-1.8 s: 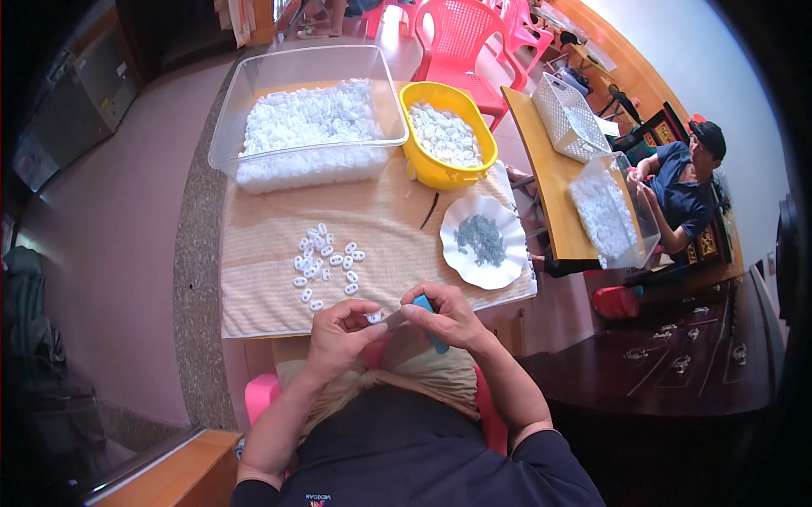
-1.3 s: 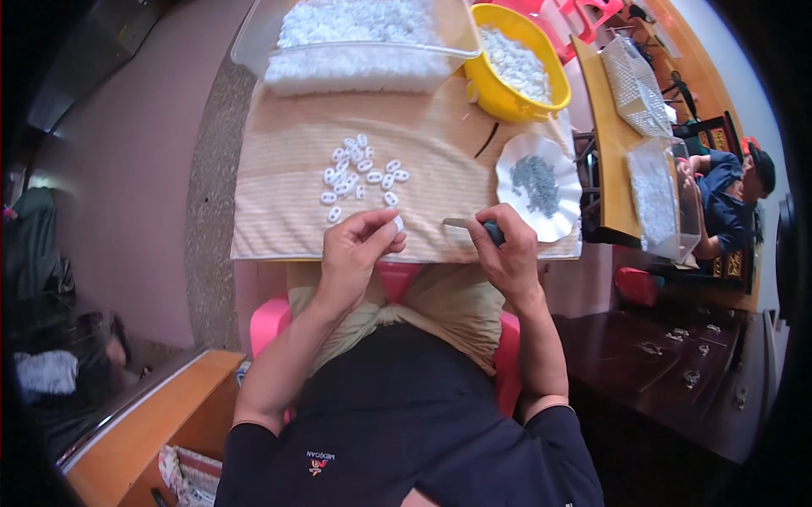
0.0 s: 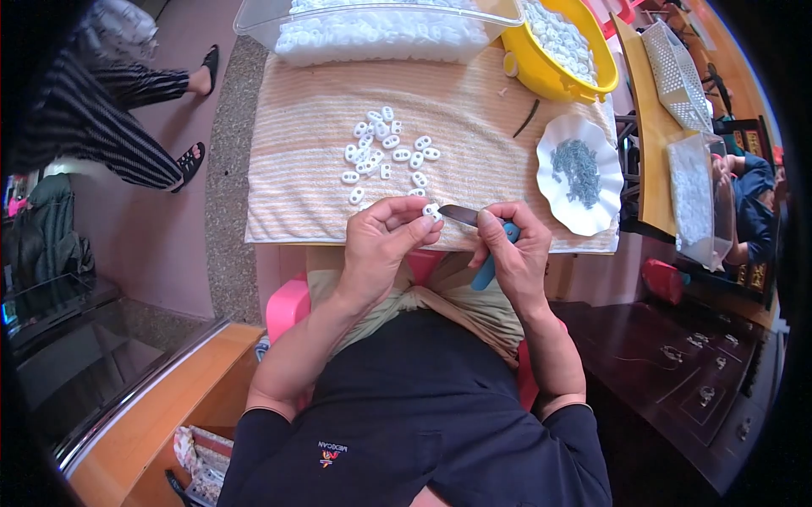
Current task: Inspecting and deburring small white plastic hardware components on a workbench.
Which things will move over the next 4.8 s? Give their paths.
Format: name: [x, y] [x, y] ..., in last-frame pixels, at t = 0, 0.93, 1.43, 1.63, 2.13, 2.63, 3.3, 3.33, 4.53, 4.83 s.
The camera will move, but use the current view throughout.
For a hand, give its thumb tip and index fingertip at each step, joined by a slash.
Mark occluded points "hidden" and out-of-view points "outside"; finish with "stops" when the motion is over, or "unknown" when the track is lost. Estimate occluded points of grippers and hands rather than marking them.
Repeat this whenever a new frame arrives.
blue-handled knife: [495, 237] [489, 245] [488, 244] [480, 239] hidden hidden [480, 302] [483, 298] [652, 191] [653, 194]
white oval plastic cord-lock housing: [431, 213] [429, 216] [426, 215] [425, 215] [422, 214] [404, 216] hidden hidden [442, 243] [452, 239]
left hand: [426, 218]/[427, 203] [426, 222]/[425, 205] [423, 212]/[438, 212] [419, 210]/[436, 212] [409, 210]/[427, 208] [393, 210]/[409, 208] [438, 264]/[447, 249] [436, 266]/[446, 248] [434, 235]/[445, 242] [443, 233]/[453, 240]
right hand: [484, 215]/[482, 221] [478, 220]/[469, 224] [475, 224]/[469, 228] [468, 230]/[468, 227] [451, 250]/[453, 237] [443, 270]/[464, 261] [435, 284]/[449, 281] [438, 282]/[450, 279] [649, 191]/[661, 180] [659, 179]/[671, 172]

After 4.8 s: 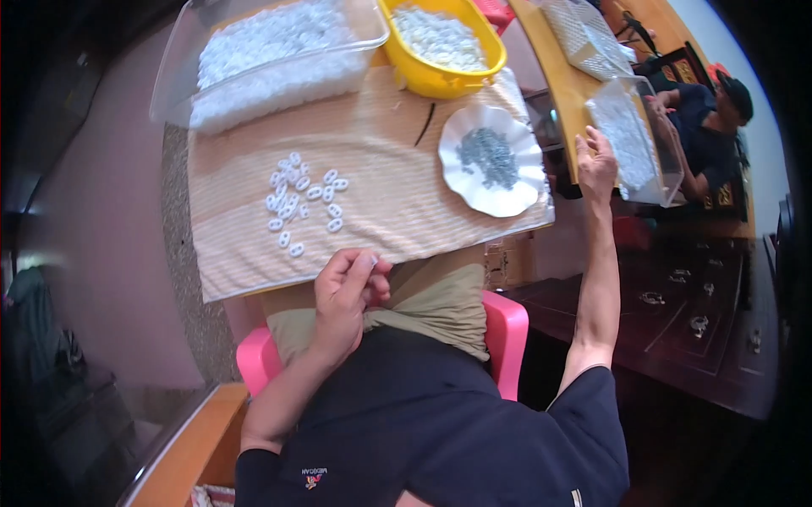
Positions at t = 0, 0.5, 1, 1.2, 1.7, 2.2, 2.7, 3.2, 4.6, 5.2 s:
white oval plastic cord-lock housing: [374, 257] [366, 254] [363, 250] [360, 251] [360, 249] [365, 249] [370, 249] [370, 251] hidden [357, 247]
left hand: [363, 255]/[376, 258] [357, 257]/[360, 247] [358, 255]/[363, 242] [358, 256]/[358, 243] [351, 252]/[353, 238] [368, 257]/[371, 247] [363, 254]/[367, 251] [364, 254]/[366, 254] [354, 249]/[365, 253] [352, 250]/[355, 231]
right hand: [579, 136]/[590, 125] [368, 273]/[361, 249] [373, 252]/[370, 249] [373, 247]/[372, 249] [380, 238]/[373, 236] [381, 240]/[373, 239] [382, 250]/[368, 237] [384, 256]/[369, 239] [384, 255]/[370, 237] [387, 244]/[374, 227]

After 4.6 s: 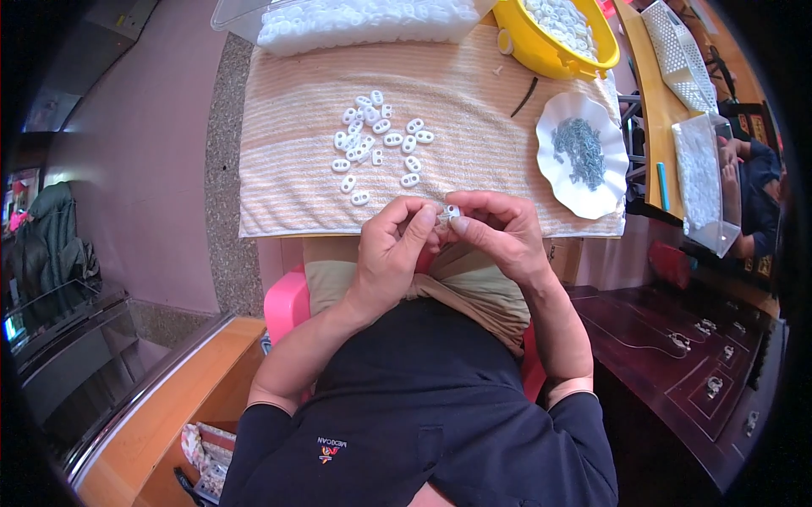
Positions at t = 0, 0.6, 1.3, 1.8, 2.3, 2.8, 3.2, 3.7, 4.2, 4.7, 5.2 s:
small white plastic insert with spring: [452, 212] [460, 203] [466, 198] [475, 197] [473, 198] [473, 197] [471, 193] stops
thin black pick tool: [525, 98] [525, 98] [525, 98] [525, 98] [525, 98] [525, 98] [525, 98] [525, 98] [534, 84] [534, 117] [531, 163]
left hand: [432, 211]/[440, 217] [427, 211]/[433, 191] [429, 216]/[433, 193] [416, 213]/[424, 185] [410, 212]/[421, 186] [412, 209]/[421, 187] [409, 209]/[420, 185] [412, 207]/[420, 183] [419, 211]/[426, 190] stops
right hand: [461, 224]/[448, 201] [466, 214]/[455, 191] [471, 210]/[461, 187] [480, 207]/[472, 181] [477, 208]/[469, 182] [478, 208]/[469, 182] [471, 203]/[468, 181] [518, 179]/[516, 157] [529, 127]/[530, 124] [524, 115]/[522, 108] [524, 154]/[518, 118]

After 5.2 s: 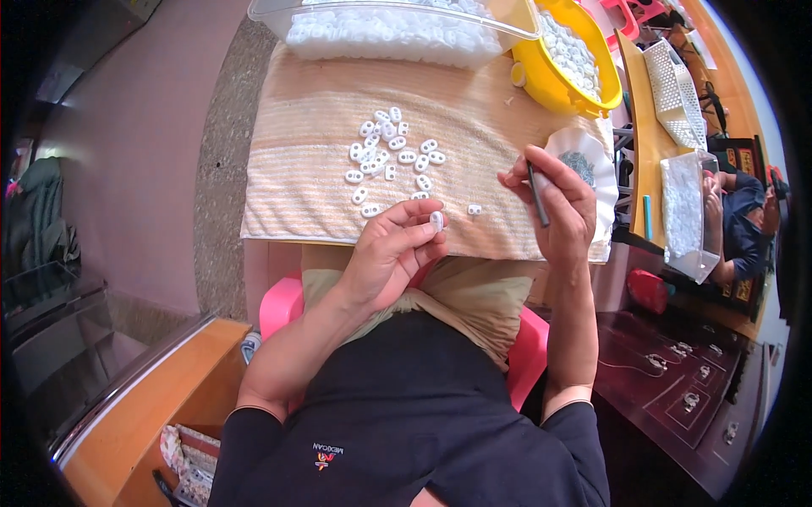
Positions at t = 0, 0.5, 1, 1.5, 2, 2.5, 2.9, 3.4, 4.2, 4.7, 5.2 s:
white oval plastic cord-lock housing: [436, 222] [443, 225] [442, 226] [441, 228] [443, 228] [444, 234] stops
thin black pick tool: [537, 193] [503, 223] [494, 220] [492, 227] [484, 243] [490, 240] [497, 238] stops
left hand: [428, 226]/[436, 206] [431, 225]/[443, 207] [431, 227]/[442, 211] [430, 227]/[441, 211] [434, 230]/[443, 213] [435, 233]/[444, 217] [443, 242]/[452, 227] [450, 254]/[456, 225] stops
right hand: [531, 183]/[529, 150] [479, 221]/[469, 208] [470, 225]/[476, 215] [466, 232]/[473, 222] [456, 240]/[468, 231] [457, 243]/[469, 232] [465, 247]/[475, 238] [469, 242]/[474, 235] [466, 240]/[473, 235] [469, 245]/[476, 240] [466, 240]/[473, 234]

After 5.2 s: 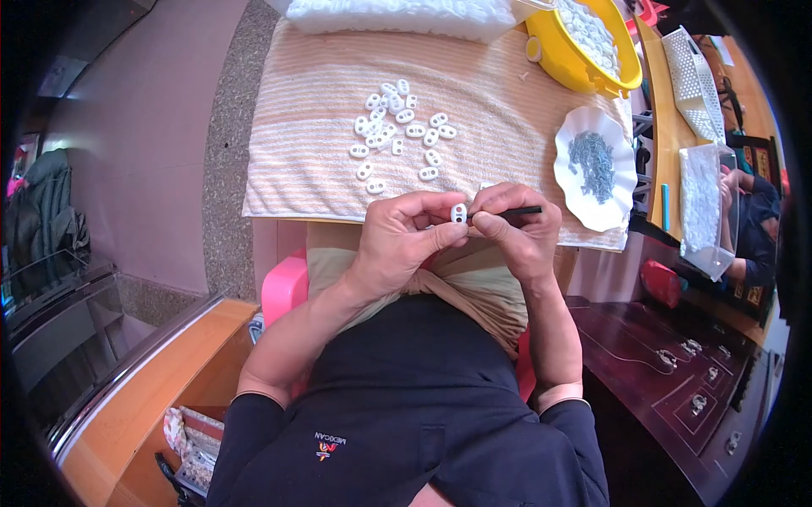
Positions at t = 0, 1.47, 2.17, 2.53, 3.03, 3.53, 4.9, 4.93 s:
white oval plastic cord-lock housing: [458, 214] [441, 199] [438, 194] [436, 192] [437, 194] [440, 196] [449, 203] [448, 203]
small white plastic insert with spring: [487, 188] [487, 188] [487, 188] [487, 188] hidden hidden [467, 194] [467, 194]
thin black pick tool: [507, 213] [534, 187] [549, 99] [544, 110] stops
left hand: [460, 229]/[464, 199] [443, 210]/[444, 187] unknown
right hand: [477, 219]/[484, 212] [512, 195]/[511, 192] [572, 109]/[565, 99] [506, 181]/[507, 166] [490, 195]/[495, 189] [488, 199]/[494, 191] [476, 199]/[465, 183] [476, 200]/[465, 183]

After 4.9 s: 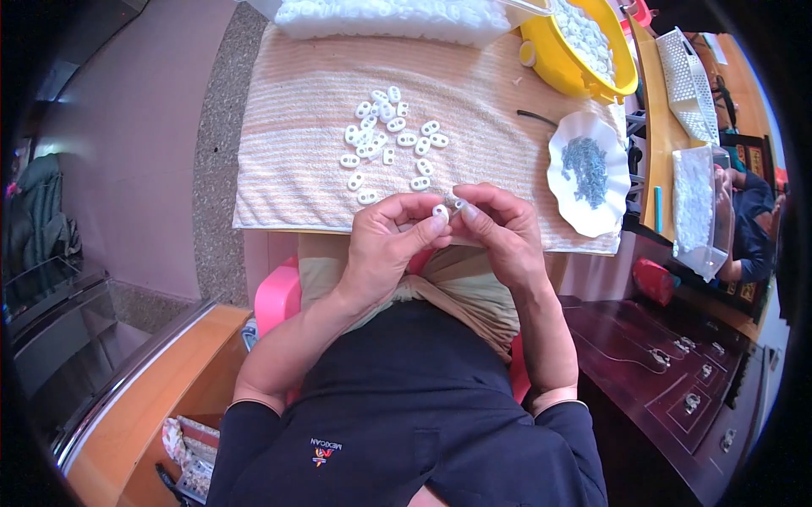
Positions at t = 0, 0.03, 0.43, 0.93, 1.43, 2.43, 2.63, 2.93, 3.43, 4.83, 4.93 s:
white oval plastic cord-lock housing: [440, 213] [440, 213] [441, 213] [442, 213] [443, 213] [447, 215] [448, 216] [452, 218] [453, 220] [456, 235] [457, 238]
small white plastic insert with spring: [459, 204] [459, 204] [463, 205] [462, 209] [463, 208] [460, 215] [459, 216] [463, 216] [464, 218] [466, 234] [466, 237]
left hand: [437, 219]/[441, 202] [438, 218]/[441, 202] [435, 217]/[441, 202] [434, 219]/[440, 199] [436, 220]/[441, 199] [441, 223]/[447, 202] [442, 224]/[448, 203] [443, 226]/[450, 203] [445, 227]/[454, 205] [446, 235]/[452, 220] [445, 238]/[451, 223]
right hand: [468, 209]/[457, 192] [468, 209]/[456, 192] [470, 210]/[458, 193] [463, 218]/[457, 197] [464, 218]/[456, 199] [459, 227]/[452, 204] [459, 227]/[453, 204] [462, 227]/[455, 203] [462, 230]/[457, 208] [463, 245]/[459, 221] [461, 248]/[457, 223]

